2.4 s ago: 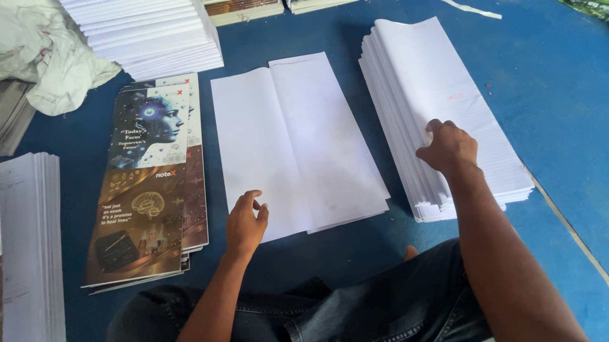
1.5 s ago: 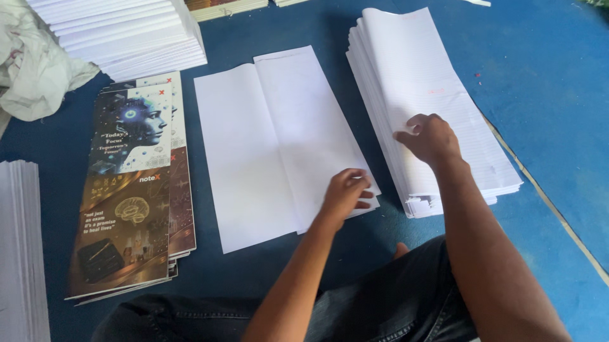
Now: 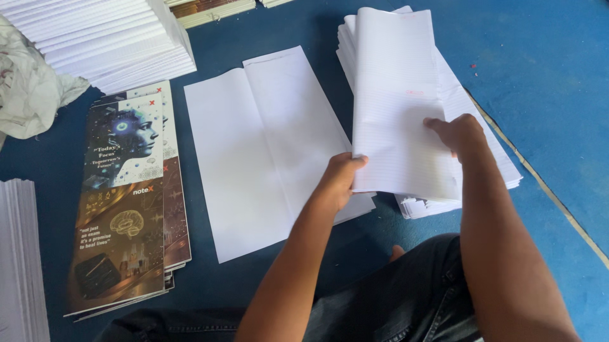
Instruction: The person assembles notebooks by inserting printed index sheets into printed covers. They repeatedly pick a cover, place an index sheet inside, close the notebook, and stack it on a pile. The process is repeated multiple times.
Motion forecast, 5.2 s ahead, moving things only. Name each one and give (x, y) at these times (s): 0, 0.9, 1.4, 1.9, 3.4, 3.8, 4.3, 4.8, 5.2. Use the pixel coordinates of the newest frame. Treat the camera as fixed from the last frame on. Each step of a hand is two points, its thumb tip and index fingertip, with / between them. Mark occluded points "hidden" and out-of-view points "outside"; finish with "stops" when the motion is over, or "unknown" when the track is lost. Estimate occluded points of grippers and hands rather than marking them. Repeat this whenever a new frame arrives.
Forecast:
folded bundle of ruled pages: (400, 103) (393, 101) (356, 111) (332, 126) (305, 141) (310, 141) hidden hidden hidden
white printed index sheet: (266, 154) (266, 154) (266, 154) (259, 154) (246, 162) (262, 145) (299, 146) (295, 149) (293, 152)
left hand: (364, 157)/(368, 160) (350, 168)/(350, 171) (259, 200)/(255, 200) (245, 217)/(213, 210) (234, 189)/(235, 202) (280, 181)/(275, 168) (261, 187)/(258, 179) (276, 191)/(273, 182) (268, 179)/(261, 171)
right hand: (425, 126)/(447, 139) (416, 121)/(421, 109) (378, 126)/(380, 109) (352, 140)/(357, 125) (323, 154)/(330, 142) (322, 156)/(326, 147) stops

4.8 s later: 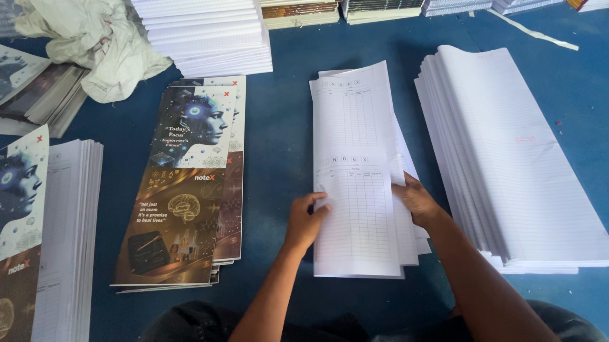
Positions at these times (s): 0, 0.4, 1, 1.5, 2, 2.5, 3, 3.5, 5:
white printed index sheet: (354, 169) (352, 171) (358, 171) (353, 164) (351, 161) (350, 159) (347, 162) (346, 178) (346, 185)
left hand: (329, 208)/(325, 197) (326, 195)/(315, 185) (316, 195)/(317, 183) (312, 188)/(309, 176) (309, 188)/(306, 175) (309, 186)/(305, 173) (311, 186)/(319, 184) (320, 198)/(323, 198) (319, 201)/(323, 201)
right hand: (382, 181)/(387, 174) (383, 179)/(387, 174) (385, 181)/(387, 171) (380, 178)/(382, 167) (377, 178)/(380, 166) (376, 178)/(379, 165) (373, 179)/(374, 168) (368, 187)/(367, 180) (363, 193)/(368, 198)

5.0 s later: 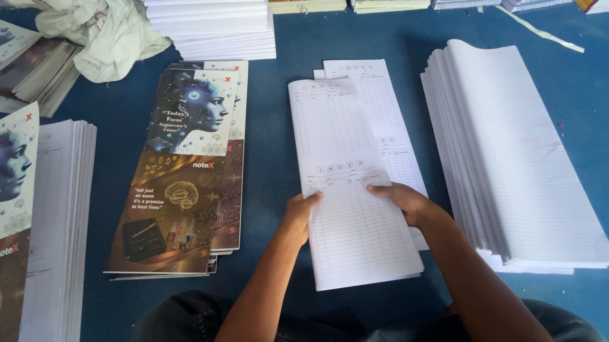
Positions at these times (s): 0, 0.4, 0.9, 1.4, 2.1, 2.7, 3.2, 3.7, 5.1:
white printed index sheet: (348, 178) (350, 173) (366, 161) (367, 170) (365, 170) (365, 171) (364, 171) (365, 169) (367, 151)
printed noteX cover with blue face and gold brain: (179, 166) (179, 166) (179, 166) (180, 164) (207, 164) (217, 162) (213, 157) (214, 152) (287, 149)
left hand: (320, 193)/(324, 193) (321, 192)/(324, 191) (304, 180)/(307, 180) (241, 180)/(227, 171) (255, 209)/(230, 184) (261, 196)/(257, 185) (262, 207)/(250, 175) (257, 201)/(245, 165) (344, 188)/(317, 153)
right hand: (365, 186)/(368, 191) (367, 186)/(374, 177) (384, 176)/(390, 169) (384, 187)/(392, 181) (383, 189)/(389, 185) (383, 191)/(388, 187) (383, 190)/(389, 186) (383, 189)/(388, 184) (385, 168)/(389, 161)

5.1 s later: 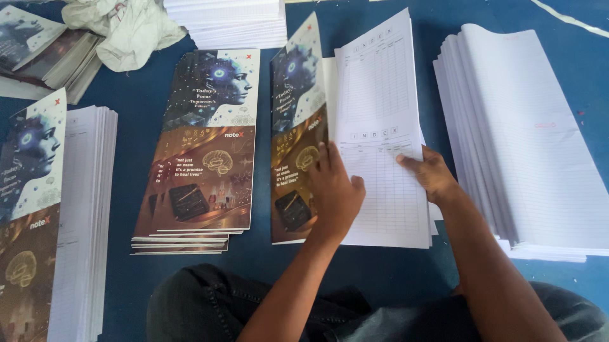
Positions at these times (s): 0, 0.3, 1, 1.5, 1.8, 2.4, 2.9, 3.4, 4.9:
white printed index sheet: (379, 141) (377, 139) (357, 145) (353, 145) (350, 122) (366, 102) hidden hidden hidden
printed noteX cover with blue face and gold brain: (299, 135) (299, 135) (300, 149) (300, 148) (308, 148) (321, 135) (326, 136) (328, 137) (339, 135)
left hand: (354, 176)/(328, 141) (354, 179)/(324, 143) (344, 178)/(311, 148) (296, 178)/(255, 168) (284, 167)/(261, 159) (284, 165)/(270, 150) (289, 164)/(276, 148) (292, 164)/(278, 148) (303, 164)/(290, 147)
right hand: (396, 157)/(400, 151) (392, 157)/(393, 149) (350, 172)/(352, 165) (347, 173)/(348, 164) (352, 167)/(347, 163) (364, 170)/(356, 151) (362, 170)/(357, 157) (364, 175)/(359, 157) (370, 174)/(367, 166)

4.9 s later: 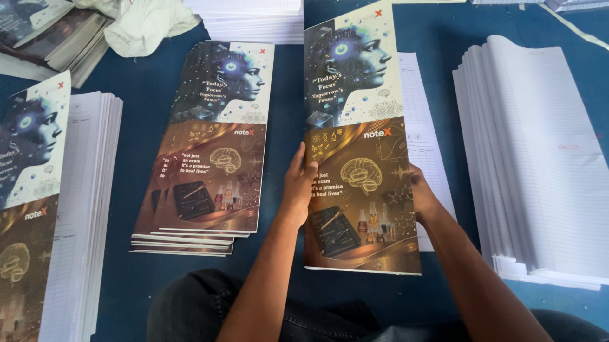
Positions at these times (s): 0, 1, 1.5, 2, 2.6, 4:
printed noteX cover with blue face and gold brain: (357, 136) (356, 155) (357, 156) (357, 156) (353, 155) outside
left hand: (318, 162)/(304, 144) (320, 178)/(305, 156) (322, 180)/(306, 156) (324, 176)/(325, 164) (323, 177)/(319, 164) outside
right hand: (385, 178)/(382, 169) (388, 180)/(385, 168) (405, 161)/(387, 171) (381, 182)/(378, 177) (376, 180)/(380, 173) (90, 182)/(100, 167)

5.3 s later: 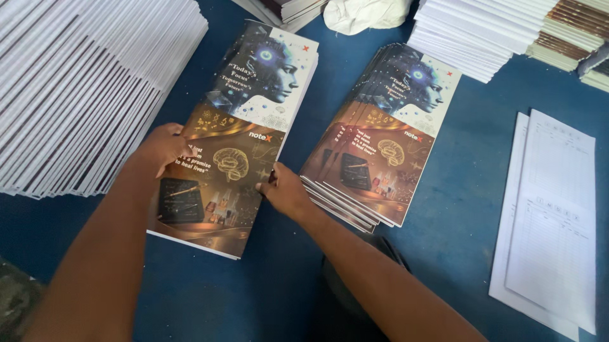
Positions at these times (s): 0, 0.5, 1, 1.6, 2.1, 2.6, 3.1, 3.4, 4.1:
printed noteX cover with blue face and gold brain: (236, 133) (235, 133) (240, 130) (246, 128) (248, 126) (233, 116) stops
left hand: (194, 153)/(190, 135) (192, 154)/(195, 139) (208, 141)/(201, 138) (221, 139)/(218, 109) (225, 118)/(224, 98) (361, 114)/(364, 78) (475, 196)/(473, 173) (506, 256)/(501, 241) (507, 264)/(492, 252)
right hand: (258, 186)/(265, 175) (255, 186)/(265, 178) (257, 184)/(271, 164) (261, 177)/(276, 162) (305, 139)/(307, 127) (448, 150)/(452, 134) (556, 233)/(560, 216) (580, 286)/(597, 281) (546, 288)/(577, 286)

